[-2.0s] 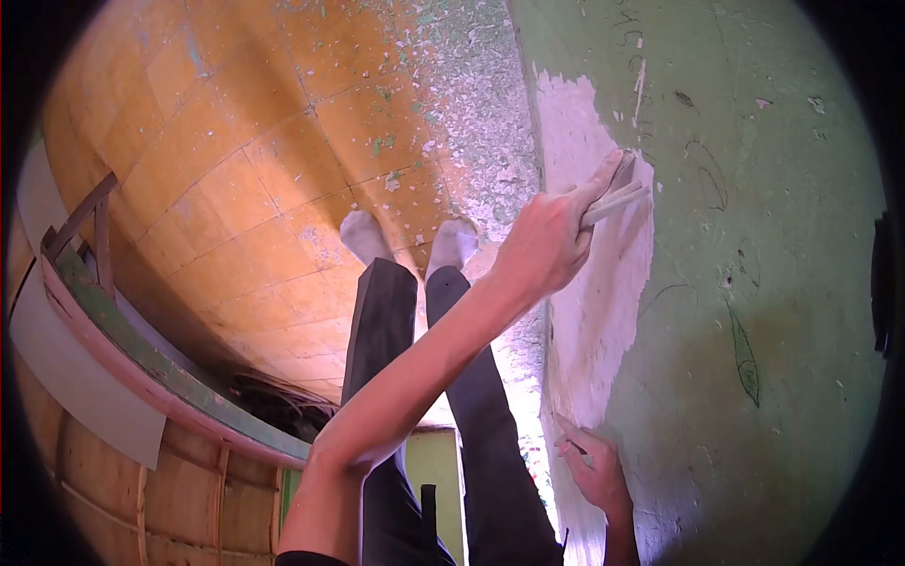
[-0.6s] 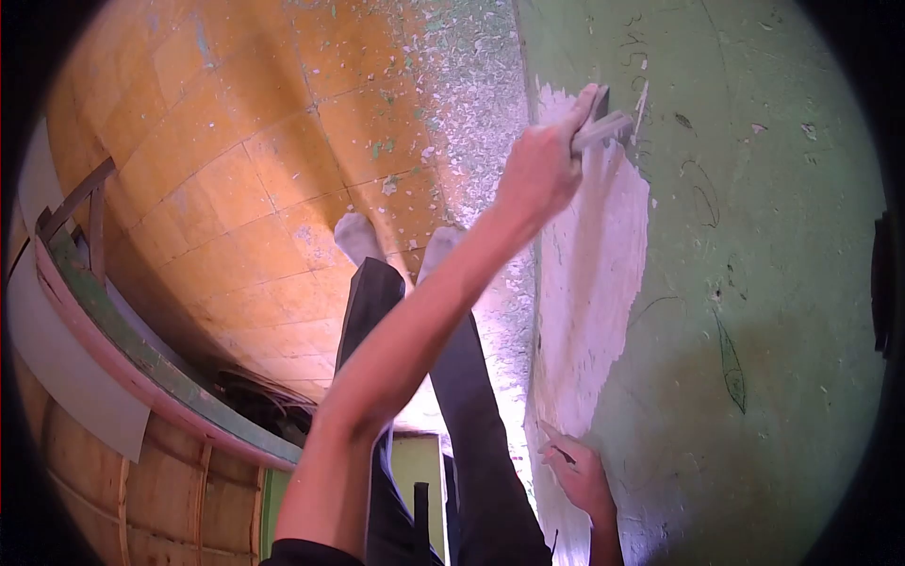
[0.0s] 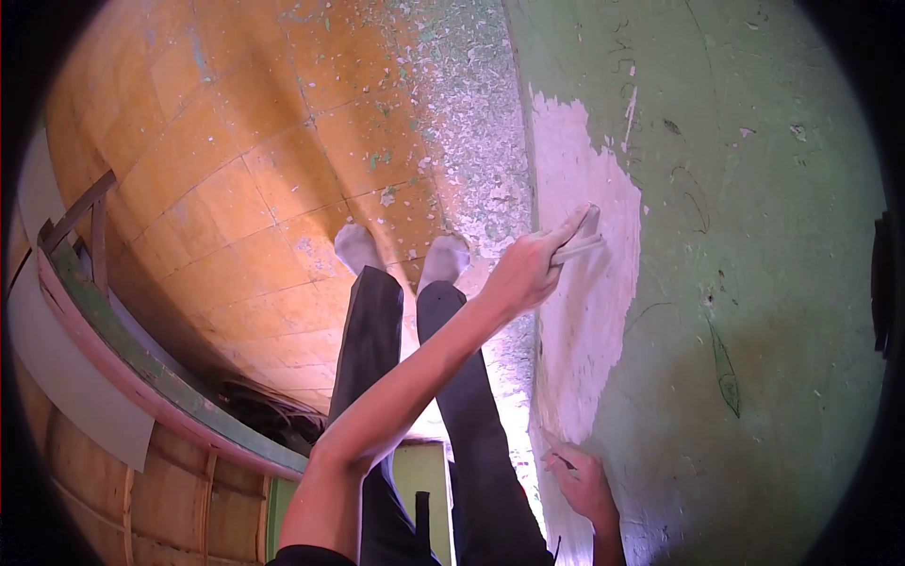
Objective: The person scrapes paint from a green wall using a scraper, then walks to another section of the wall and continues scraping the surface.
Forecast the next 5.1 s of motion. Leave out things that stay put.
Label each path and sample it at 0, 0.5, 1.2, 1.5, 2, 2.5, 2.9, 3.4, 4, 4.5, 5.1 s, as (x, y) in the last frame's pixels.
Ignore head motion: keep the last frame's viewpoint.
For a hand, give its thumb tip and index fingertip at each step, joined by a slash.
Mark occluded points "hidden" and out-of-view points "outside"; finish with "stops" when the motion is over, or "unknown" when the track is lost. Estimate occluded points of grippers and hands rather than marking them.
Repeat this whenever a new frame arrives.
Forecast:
metal paint scraper with dark handle: (581, 232) (554, 204) (505, 211) (521, 170) (509, 157) (494, 164) (496, 125) (498, 188) (555, 106) (555, 143) (543, 136)
flat grey stick: (577, 249) (560, 225) (524, 140) (535, 141) (531, 133) (509, 105) (512, 65) (527, 120) (556, 107) (558, 142) (548, 129)
left hand: (554, 245)/(587, 196) (525, 234)/(547, 176) (531, 157)/(534, 133) (536, 142)/(539, 138) (540, 145)/(540, 148) (523, 123)/(526, 117) (525, 87)/(527, 84) (533, 131)/(535, 134) (548, 126)/(567, 98) (546, 158)/(564, 118) (544, 148)/(551, 141)

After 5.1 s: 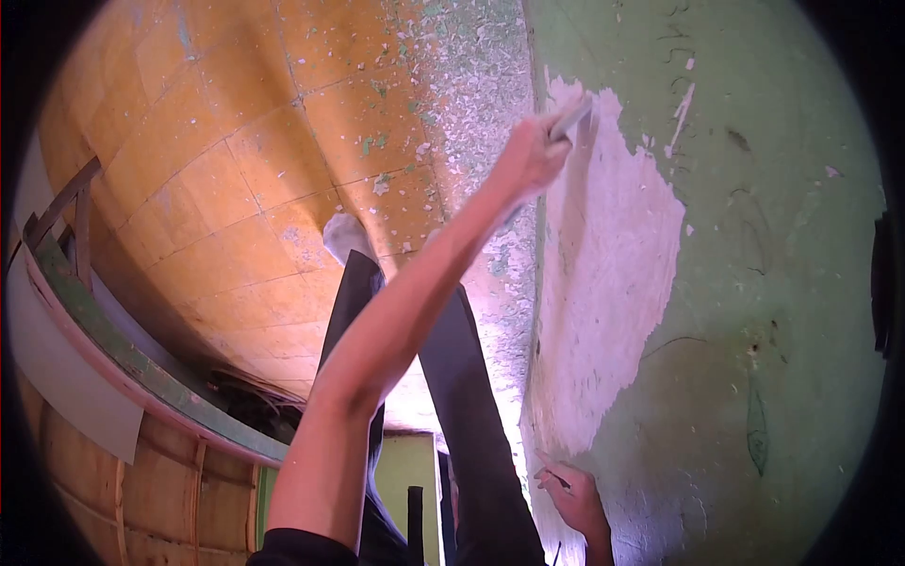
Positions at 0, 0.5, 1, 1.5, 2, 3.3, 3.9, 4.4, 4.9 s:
metal paint scraper with dark handle: (563, 127) (565, 114) (519, 142) (396, 371) (581, 327) (654, 304) (642, 300) (627, 317) (608, 277)
flat grey stick: (570, 119) (572, 114) (556, 37) (400, 296) (598, 352) (681, 298) (676, 262) (672, 232) (659, 189)
left hand: (564, 141)/(571, 134) (559, 138)/(568, 129) (563, 71)/(556, 83) (412, 303)/(416, 323) (590, 370)/(608, 293) (653, 309)/(688, 220) (654, 291)/(677, 210) (649, 263)/(663, 213) (647, 245)/(640, 223)
right hand: (546, 477)/(540, 454) (545, 478)/(538, 453) (548, 477)/(541, 452) (505, 469)/(503, 435) (524, 391)/(566, 348) (602, 351)/(606, 309) (596, 326)/(609, 285) (604, 314)/(623, 264) (596, 279)/(614, 238)

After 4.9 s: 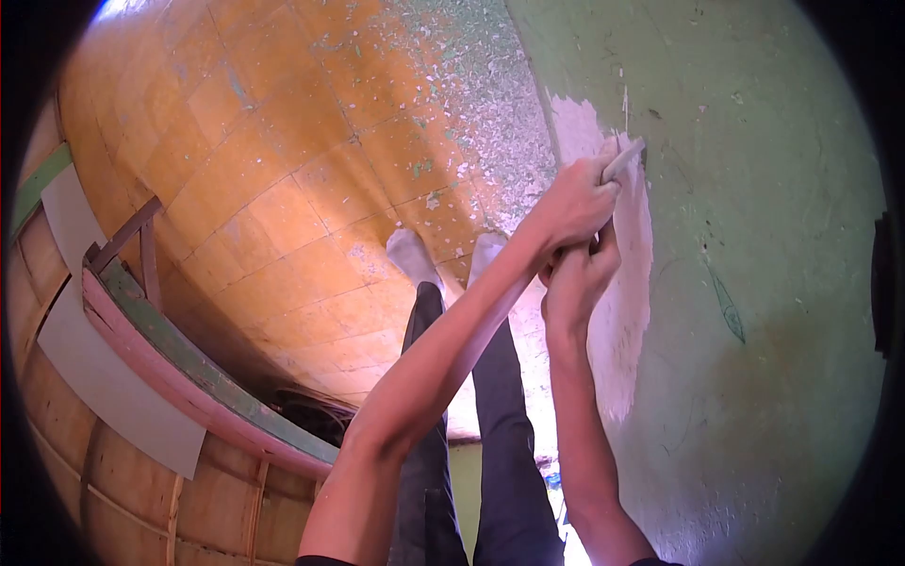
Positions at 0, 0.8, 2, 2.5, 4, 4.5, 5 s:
metal paint scraper with dark handle: (598, 226) (593, 226) (586, 208) (589, 203) (584, 191) (573, 184) (574, 189)
flat grey stick: (621, 161) (600, 168) (601, 137) (592, 135) (580, 134) (578, 122) (580, 123)
left hand: (618, 199)/(616, 188) (613, 190)/(602, 201) (609, 154)/(602, 173) (605, 151)/(597, 169) (603, 149)/(593, 168) (602, 150)/(588, 173) (602, 143)/(586, 174)
right hand: (586, 225)/(599, 201) (584, 214)/(594, 193) (579, 196)/(586, 172) (576, 196)/(580, 175) (574, 202)/(582, 179) (564, 189)/(568, 169) (565, 188)/(573, 168)

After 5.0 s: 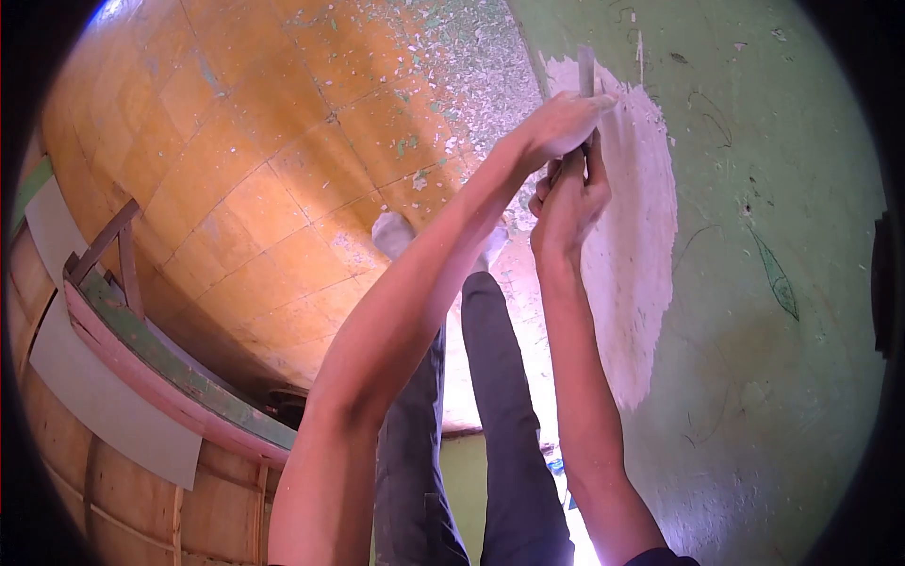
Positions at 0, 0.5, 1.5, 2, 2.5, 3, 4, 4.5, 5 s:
metal paint scraper with dark handle: (584, 150) (615, 175) (605, 152) (606, 170) (615, 175) (614, 193) (600, 150) (623, 198) (613, 170)
flat grey stick: (587, 76) (612, 100) (596, 64) (613, 82) (626, 81) (628, 99) (616, 43) (639, 81) (625, 46)
left hand: (614, 97)/(595, 135) (641, 129)/(617, 119) (625, 88)/(616, 104) (643, 122)/(620, 103) (644, 111)/(624, 129) (642, 112)/(622, 136) (647, 91)/(630, 120) (662, 98)/(638, 115) (653, 70)/(629, 100)
right hand: (576, 148)/(580, 128) (597, 179)/(600, 152) (596, 142)/(597, 117) (595, 172)/(603, 144) (604, 162)/(606, 139) (596, 169)/(601, 145) (591, 162)/(598, 137) (613, 164)/(621, 136) (602, 138)/(603, 111)

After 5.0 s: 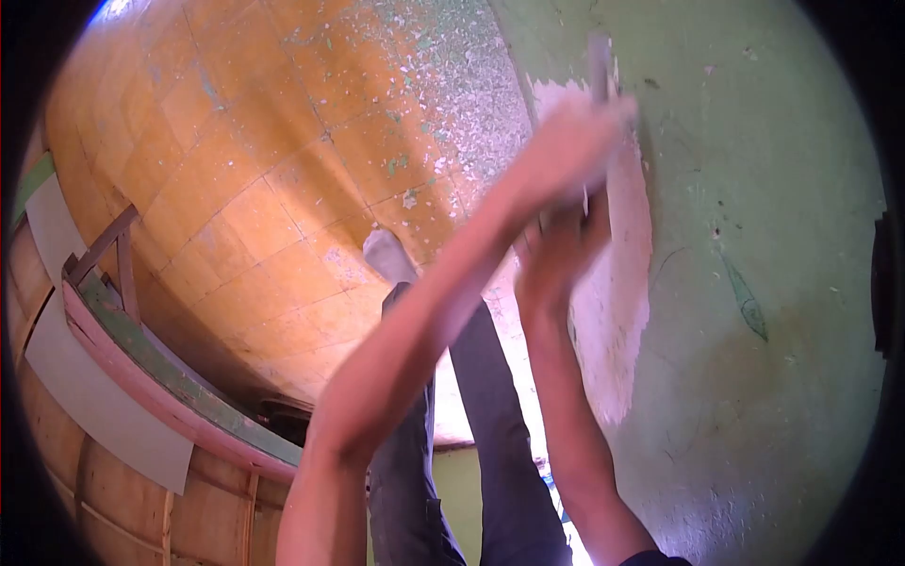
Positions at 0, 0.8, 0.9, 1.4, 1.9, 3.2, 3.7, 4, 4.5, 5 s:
metal paint scraper with dark handle: (585, 195) (632, 202) (628, 180) (625, 175) (626, 173) (624, 148) (638, 197) (618, 140) (634, 172) (601, 92)
flat grey stick: (600, 72) (634, 227) (632, 191) (633, 183) (631, 180) (634, 148) (635, 220) (622, 136) (626, 165) (588, 73)
left hand: (625, 96)/(603, 126) (646, 226)/(636, 187) (643, 213)/(629, 199) (636, 165)/(614, 179) (641, 184)/(619, 203) (639, 177)/(620, 186) (633, 238)/(627, 214) (631, 195)/(621, 172) (631, 164)/(613, 170) (613, 117)/(603, 123)
right hand: (574, 165)/(577, 137) (583, 256)/(604, 231) (577, 248)/(601, 222) (588, 219)/(602, 193) (585, 220)/(607, 192) (577, 213)/(600, 178) (580, 268)/(598, 244) (580, 229)/(595, 197) (577, 206)/(598, 173) (548, 151)/(576, 123)

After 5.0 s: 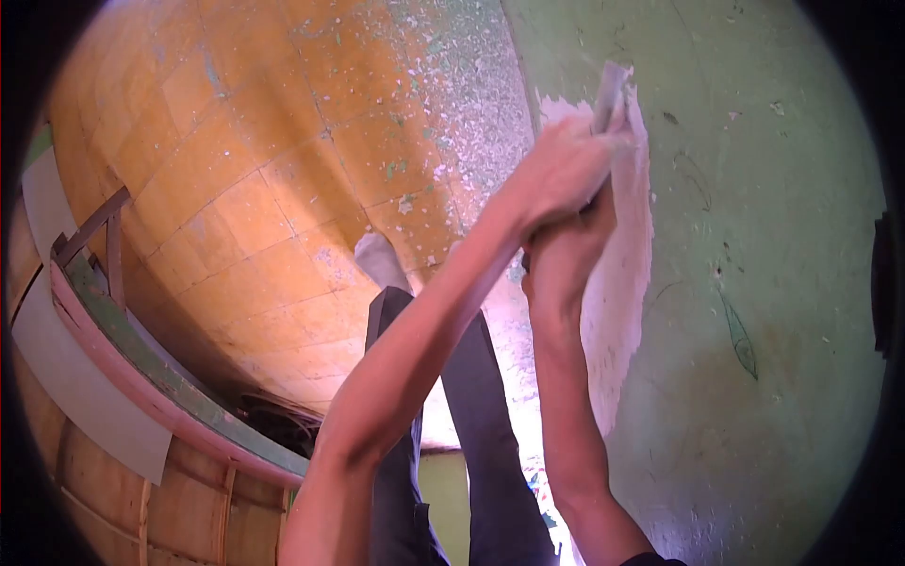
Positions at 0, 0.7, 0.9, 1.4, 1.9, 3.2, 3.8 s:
metal paint scraper with dark handle: (618, 120) (629, 119) (604, 125) (633, 129) (629, 96) hidden hidden
flat grey stick: (607, 99) (634, 95) (598, 47) (629, 111) (619, 72) (155, 481) hidden
left hand: (627, 147)/(615, 150) (644, 129)/(623, 128) (627, 103)/(610, 75) (645, 129)/(621, 137) (636, 110)/(616, 93) (153, 484)/(188, 500) unknown
right hand: (560, 176)/(589, 148) (587, 140)/(601, 113) (569, 129)/(584, 103) (574, 153)/(590, 130) (569, 132)/(593, 108) (503, 565)/(511, 550) unknown

